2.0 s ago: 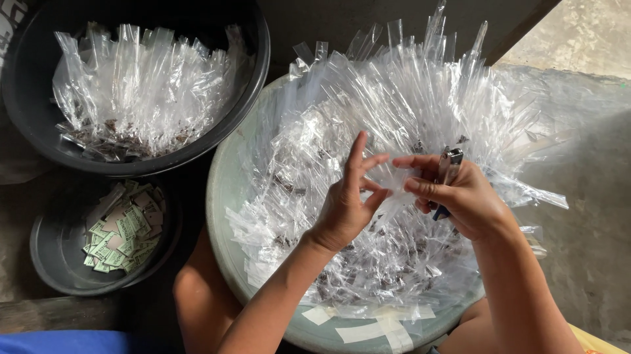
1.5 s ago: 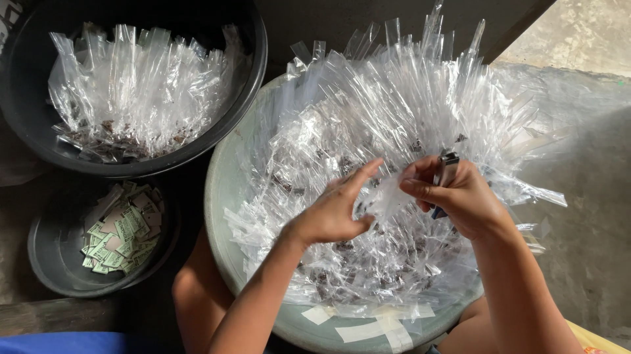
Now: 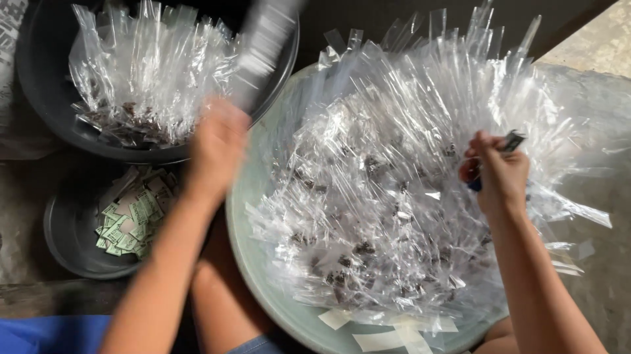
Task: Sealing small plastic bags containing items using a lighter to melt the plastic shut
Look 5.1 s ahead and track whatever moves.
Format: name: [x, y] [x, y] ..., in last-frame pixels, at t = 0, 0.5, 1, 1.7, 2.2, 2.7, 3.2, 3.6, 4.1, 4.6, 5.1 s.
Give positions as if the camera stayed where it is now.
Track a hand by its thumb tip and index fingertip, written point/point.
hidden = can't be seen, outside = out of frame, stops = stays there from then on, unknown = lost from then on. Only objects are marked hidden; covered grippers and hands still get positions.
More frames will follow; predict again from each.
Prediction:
small metal stapler: [496, 157] [358, 164] [475, 179] [471, 176] [458, 176] [492, 179] [559, 176] [549, 169] [506, 173] [555, 170] [522, 187]
bundle of clear plastic sachets: [254, 64] [152, 56] hidden hidden hidden hidden hidden hidden hidden hidden hidden
bundle of clear plastic sachets: hidden hidden [424, 190] [432, 186] [422, 183] [427, 180] [454, 179] [456, 168] [436, 184] [457, 186] [445, 201]
left hand: [242, 122]/[244, 120] [180, 87]/[152, 58] [335, 110]/[335, 113] [430, 153]/[428, 149] [423, 159]/[418, 149] [425, 177]/[424, 157] [400, 201]/[407, 207] [304, 116]/[305, 110] [402, 134]/[391, 122] [429, 202]/[429, 182] [407, 167]/[395, 153]
right hand: [480, 131]/[481, 149] [357, 171]/[362, 163] [439, 171]/[443, 167] [434, 195]/[431, 186] [415, 172]/[419, 169] [440, 168]/[440, 150] [497, 162]/[505, 156] [497, 153]/[500, 152] [455, 170]/[455, 169] [506, 156]/[506, 157] [468, 197]/[457, 155]

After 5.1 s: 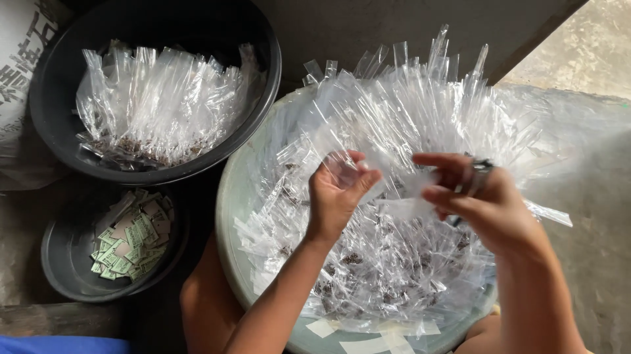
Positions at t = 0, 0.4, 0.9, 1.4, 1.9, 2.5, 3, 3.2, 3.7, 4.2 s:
small metal stapler: [471, 185] [467, 179] [465, 178] [436, 183] [493, 170] [354, 163] [402, 180] [448, 193] [468, 187] [447, 187]
bundle of clear plastic sachets: [409, 202] [403, 197] [408, 196] [396, 190] [425, 222] [139, 110] hidden hidden hidden hidden
bundle of clear plastic sachets: hidden hidden hidden hidden hidden hidden [367, 194] [397, 200] [410, 200] [389, 204]
left hand: [376, 174]/[365, 163] [389, 194]/[377, 166] [425, 209]/[437, 195] [395, 190]/[397, 212] [391, 254]/[393, 270] [166, 137]/[140, 117] [286, 171]/[282, 185] [298, 159]/[304, 161] [402, 188]/[395, 175] [376, 177]/[366, 168]
right hand: [427, 197]/[417, 161] [424, 180]/[427, 183] [421, 190]/[420, 188] [428, 157]/[406, 158] [502, 131]/[485, 169] [336, 163]/[339, 173] [372, 183]/[374, 180] [416, 184]/[413, 189] [426, 184]/[424, 157] [406, 184]/[405, 175]

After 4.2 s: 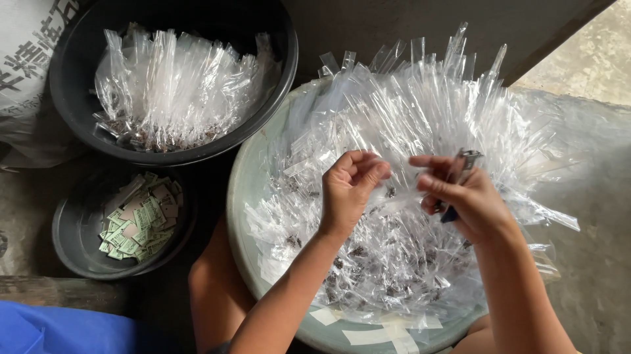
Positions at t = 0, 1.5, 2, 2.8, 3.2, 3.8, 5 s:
small metal stapler: [458, 181] [474, 175] [482, 171] [473, 170] [451, 162] [382, 168] [461, 174]
bundle of clear plastic sachets: [399, 195] [400, 191] [424, 185] [420, 218] [160, 69] hidden hidden
left hand: [388, 167]/[378, 158] [373, 226]/[374, 163] [415, 193]/[422, 219] [403, 241]/[403, 257] [175, 87]/[162, 71] [299, 139]/[286, 127] [392, 206]/[399, 204]
right hand: [418, 176]/[416, 168] [431, 187]/[434, 188] [441, 169]/[443, 165] [474, 136]/[462, 168] [428, 157]/[428, 156] [364, 179]/[366, 169] [423, 173]/[423, 172]

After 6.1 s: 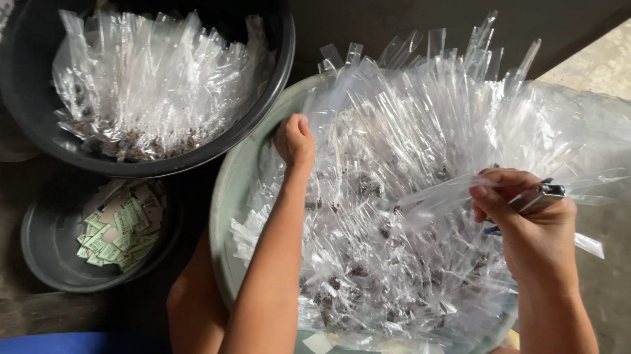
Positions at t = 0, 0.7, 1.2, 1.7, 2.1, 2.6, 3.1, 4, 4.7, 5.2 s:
small metal stapler: [527, 203] [489, 210] [543, 214] [521, 206] [487, 206] [519, 200] [455, 204] [312, 268] [499, 218] [484, 216]
bundle of clear plastic sachets: [439, 199] [423, 221] [425, 208] [433, 209] [425, 212] [446, 206] [425, 223] [119, 75] hidden hidden
bundle of clear plastic sachets: hidden hidden hidden hidden hidden hidden hidden hidden [432, 222] [428, 207]
left hand: [301, 124]/[305, 122] [419, 223]/[428, 219] [366, 214]/[371, 212] [300, 136]/[296, 134] [417, 197]/[412, 168] [430, 223]/[434, 255] [422, 246]/[418, 258] [158, 106]/[122, 79] [381, 149]/[380, 148] [443, 212]/[430, 186]
right hand: [477, 192]/[481, 190] [439, 214]/[430, 202] [486, 204]/[486, 195] [472, 193]/[474, 188] [437, 215]/[436, 169] [479, 177]/[479, 154] [460, 167]/[436, 204] [309, 260]/[309, 251] [457, 190]/[450, 199] [439, 206]/[442, 191]

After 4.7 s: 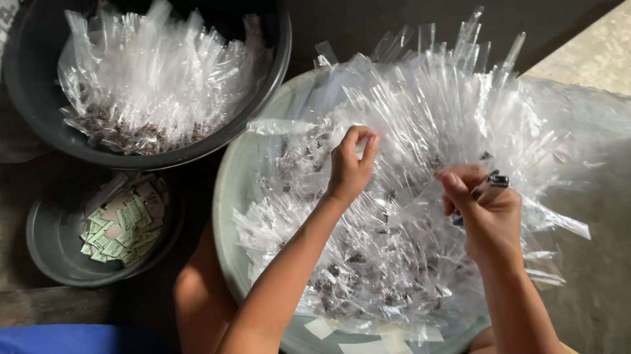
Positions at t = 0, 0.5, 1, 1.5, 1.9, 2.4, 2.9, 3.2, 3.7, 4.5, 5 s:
small metal stapler: [483, 195] [470, 194] [493, 183] [492, 188] [577, 190] [626, 213] [602, 202] [587, 205] [575, 191] [485, 191] [453, 187]
bundle of clear plastic sachets: [422, 202] [418, 187] [428, 193] [426, 193] [457, 189] [545, 179] [522, 175] [516, 176] [479, 187] [426, 202] [407, 200]
left hand: [374, 137]/[373, 137] [431, 190]/[419, 167] [401, 188]/[405, 185] [401, 184]/[411, 179] [401, 210]/[405, 212] [409, 220]/[406, 218] [276, 159]/[270, 161] [294, 168]/[288, 162] [293, 126]/[280, 123] [429, 220]/[428, 214] [409, 210]/[400, 226]
right hand: [444, 170]/[439, 180] [428, 186]/[431, 174] [453, 179]/[449, 147] [447, 178]/[447, 186] [517, 175]/[535, 165] [620, 161]/[616, 181] [610, 163]/[599, 175] [590, 160]/[584, 188] [523, 169]/[531, 186] [433, 191]/[442, 187] [446, 157]/[415, 162]

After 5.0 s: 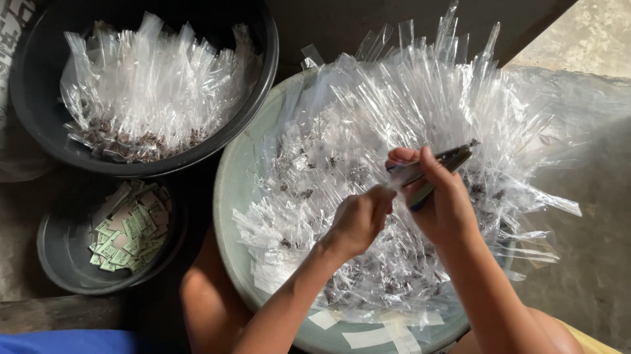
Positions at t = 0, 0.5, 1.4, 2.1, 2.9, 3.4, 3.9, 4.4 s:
small metal stapler: [434, 171] [477, 161] [306, 200] [514, 174] [548, 165] [530, 168] [498, 173] [489, 173]
bundle of clear plastic sachets: [392, 187] [385, 198] hidden hidden hidden hidden hidden hidden
bundle of clear plastic sachets: hidden hidden hidden [422, 184] [454, 185] [452, 173] [426, 197] [428, 188]
left hand: [396, 196]/[389, 214] [339, 233]/[347, 232] [285, 252]/[267, 240] [352, 193]/[358, 182] [360, 171]/[320, 142] [334, 111]/[334, 112] [400, 141]/[398, 138] [411, 178]/[416, 176]
right hand: [424, 143]/[397, 150] [482, 127]/[472, 153] [302, 208]/[304, 207] [458, 174]/[461, 173] [493, 154]/[496, 148] [480, 158]/[481, 159] [450, 171]/[449, 134] [445, 169]/[445, 167]

